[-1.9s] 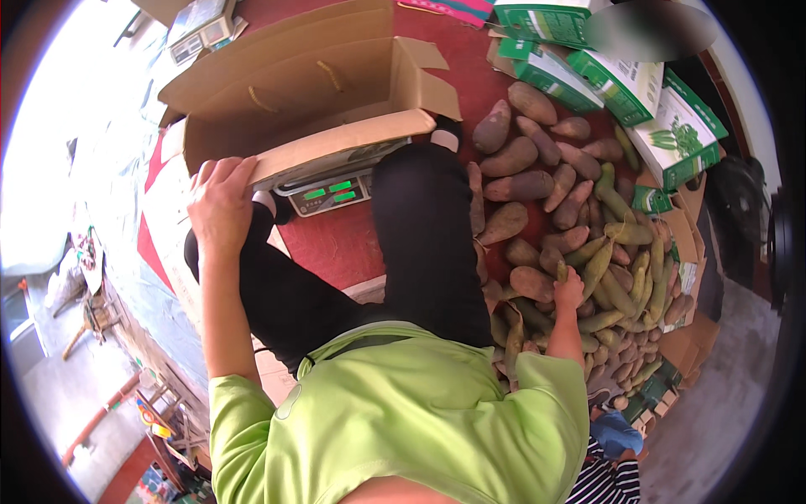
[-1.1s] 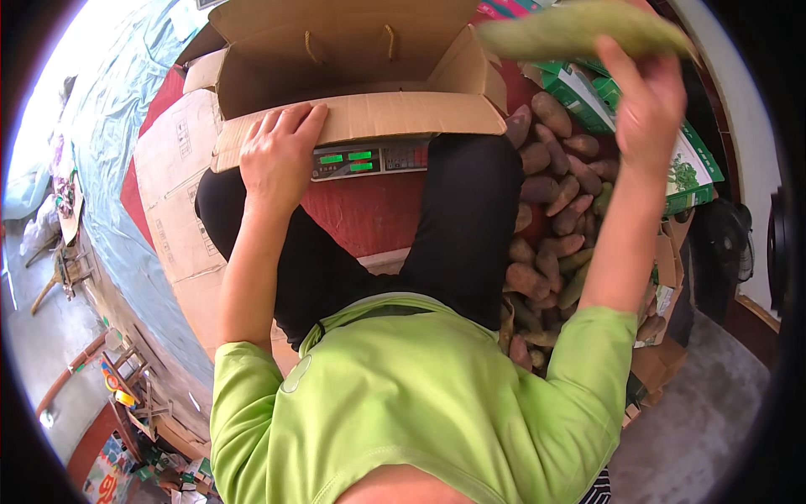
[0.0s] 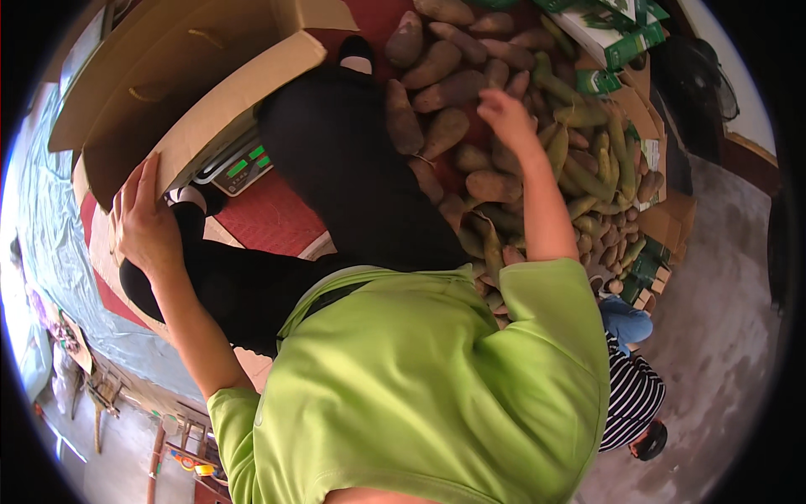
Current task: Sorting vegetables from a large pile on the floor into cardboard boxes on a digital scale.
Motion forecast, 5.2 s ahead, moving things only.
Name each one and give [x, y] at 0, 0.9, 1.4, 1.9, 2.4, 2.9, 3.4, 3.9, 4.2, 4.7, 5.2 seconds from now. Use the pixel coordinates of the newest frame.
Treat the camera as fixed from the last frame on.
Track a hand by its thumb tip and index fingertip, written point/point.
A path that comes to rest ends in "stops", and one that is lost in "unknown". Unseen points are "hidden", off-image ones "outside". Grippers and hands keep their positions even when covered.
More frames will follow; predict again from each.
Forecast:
open cardboard box: [189, 94] [190, 101] [172, 93] [163, 103] [167, 90] [184, 69] [188, 76] [188, 77] [189, 76] [188, 77] [189, 70]
green radish: hidden [481, 223] [489, 172] outside [221, 56] stops
long green radish: [581, 207] [581, 207] [581, 207] [581, 207] [581, 207] [581, 207] [581, 207] [581, 207] [581, 207] [582, 233] [573, 226]
left hand: [148, 192]/[152, 153] [153, 192]/[156, 150] [161, 182]/[160, 154] [170, 188]/[165, 158] [163, 192]/[163, 159] [151, 187]/[155, 150] [140, 188]/[144, 150] [137, 190]/[141, 150] [140, 188]/[144, 149] [138, 193]/[141, 151] [145, 191]/[149, 153]
right hand: [478, 109]/[480, 94] [487, 225]/[489, 230] [519, 142]/[509, 145] unknown

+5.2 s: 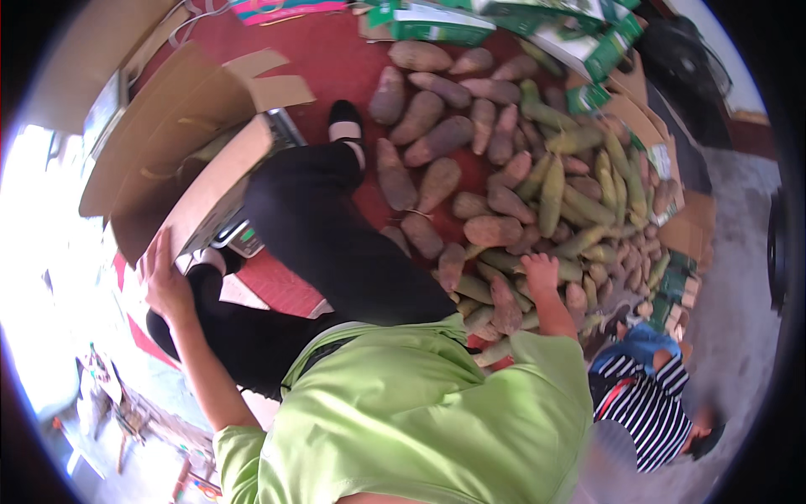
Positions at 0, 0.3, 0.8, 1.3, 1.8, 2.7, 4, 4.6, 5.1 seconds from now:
open cardboard box: [189, 157] [185, 167] [179, 165] [183, 161] [185, 155] [183, 157] [168, 194] [178, 191] [193, 167]
long green radish: [552, 267] [529, 222] [296, 39] hidden hidden hidden [182, 186] hidden hidden
green radish with long root: [552, 195] [552, 195] [552, 195] [552, 195] [552, 195] [544, 183] [340, 37] [180, 192] [180, 192]
right hand: [529, 270]/[527, 262] [530, 228]/[541, 205] [322, 51]/outside [269, 112]/[276, 91] [512, 206]/[516, 202] [538, 159]/[550, 148] outside [178, 99]/[175, 95] [426, 208]/[424, 202]

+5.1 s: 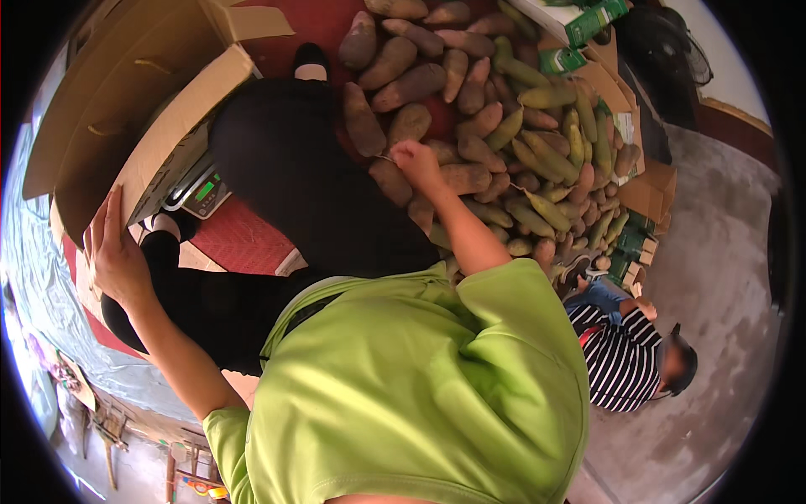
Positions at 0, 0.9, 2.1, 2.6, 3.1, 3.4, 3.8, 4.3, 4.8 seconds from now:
open cardboard box: [145, 113] [145, 131] [137, 133] [133, 121] [138, 114] [140, 113] [144, 121] [146, 129] [144, 133]
reddish-brown radish: [481, 152] [472, 143] [425, 10] [137, 75] hidden hidden hidden hidden hidden
green radish: [504, 130] [504, 130] [504, 130] [504, 130] [504, 130] [504, 130] [490, 140] stops
left hand: [116, 221]/[115, 185] [113, 230]/[116, 188] [132, 221]/[125, 191] [118, 230]/[118, 189] [117, 222]/[116, 188] [115, 224]/[115, 190] [114, 247]/[112, 201] [120, 230]/[118, 192] [126, 221]/[122, 186]
right hand: [396, 152]/[394, 146] [474, 158]/[472, 127] [456, 30]/outside outside [413, 120]/[418, 110] [478, 124]/[486, 119] [501, 113]/[515, 105] [506, 111]/[510, 107] [516, 125]/[510, 122]

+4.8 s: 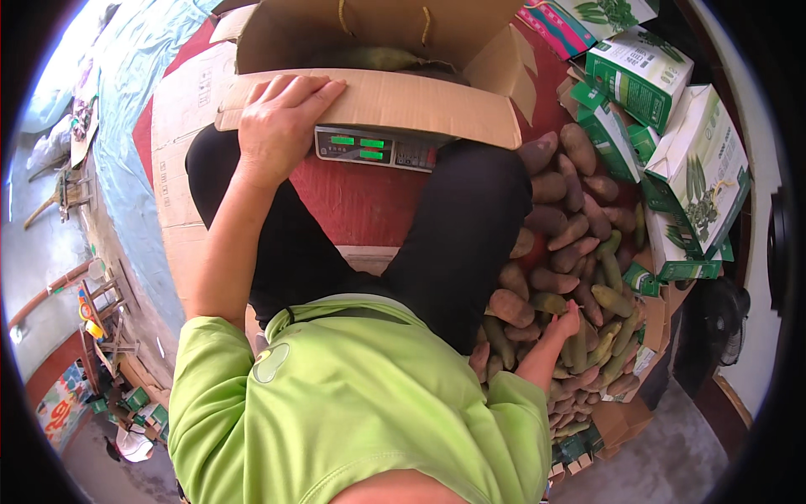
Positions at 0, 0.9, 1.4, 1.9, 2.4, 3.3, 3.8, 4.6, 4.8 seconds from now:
open cardboard box: [378, 63] [371, 63] [377, 51] [389, 33] [409, 54] [402, 49] [402, 49] [385, 55] [391, 42]
green radish: [550, 304] outside hidden hidden hidden hidden hidden hidden hidden
green radish: [546, 380] [546, 380] [546, 380] [546, 380] [546, 380] [545, 382] [542, 347] [495, 4] [424, 62]
left hand: [309, 105]/[339, 80] [324, 107]/[341, 82] [300, 103]/[335, 80] [324, 102]/[350, 79] [383, 165]/[412, 141] [362, 205]/[371, 201] [351, 153]/[359, 130] [327, 125]/[352, 105] [329, 117]/[352, 100]
right hand: [576, 303]/[574, 298] [624, 55]/[590, 25] [518, 220]/[516, 216] [455, 276]/[453, 273] [536, 320]/[540, 318] [527, 348]/[527, 346] [574, 328]/[573, 325] outside [559, 42]/[560, 35]

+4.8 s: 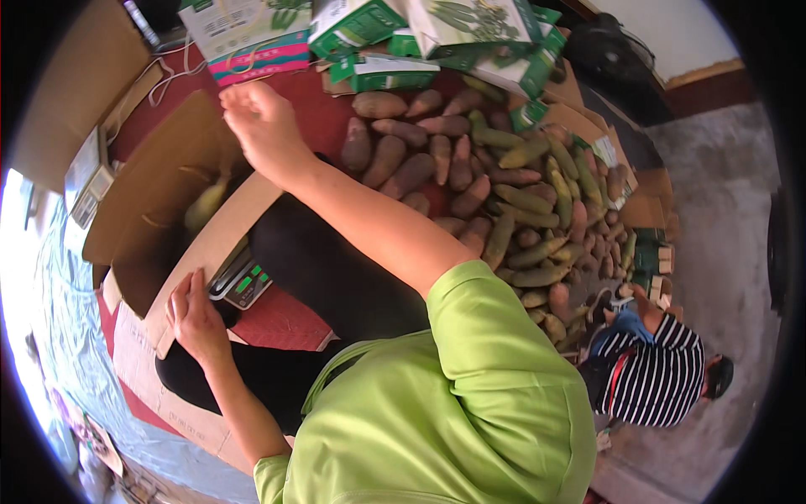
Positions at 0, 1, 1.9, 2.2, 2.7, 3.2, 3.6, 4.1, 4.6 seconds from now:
open cardboard box: [183, 214] [196, 203] [196, 203] [196, 203] [190, 199] [180, 206] [178, 216] [190, 202] [195, 199]
green radish: [499, 239] [499, 239] [499, 239] [503, 234] [489, 194] [287, 101] [241, 146] [209, 185] [209, 185]
left hand: [200, 290]/[199, 269] [192, 309]/[175, 291] [195, 308]/[177, 291] [180, 304]/[160, 288] [187, 299]/[177, 280] [194, 298]/[189, 281] [191, 296]/[186, 281] [182, 296]/[176, 280] [181, 298]/[173, 281]
right hand: [232, 107]/[231, 101] [455, 269]/[453, 267] [476, 274]/[488, 269] [500, 258]/[518, 250] [510, 187]/[517, 181] [345, 48]/[338, 32] [164, 164]/[169, 126] [402, 205]/[403, 198] [434, 244]/[437, 238]

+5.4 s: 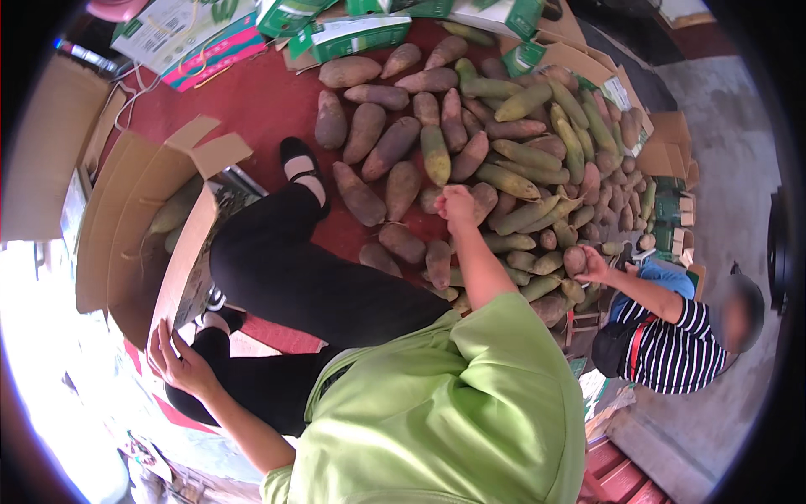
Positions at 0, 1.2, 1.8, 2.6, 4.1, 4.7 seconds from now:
open cardboard box: [154, 237] [138, 273] [140, 258] [151, 251] stops
yellow-green radish: [435, 154] [400, 141] [138, 293] stops
left hand: [172, 331]/[161, 320] [166, 332]/[159, 328] [162, 336]/[156, 328] [154, 335]/[147, 325] [147, 337]/[141, 328] [156, 338]/[162, 345]
right hand: [446, 189]/[444, 189] [421, 113]/[419, 116] [170, 185]/[170, 181] [387, 243]/[385, 243] [402, 235]/[402, 234] [381, 206]/[378, 203]

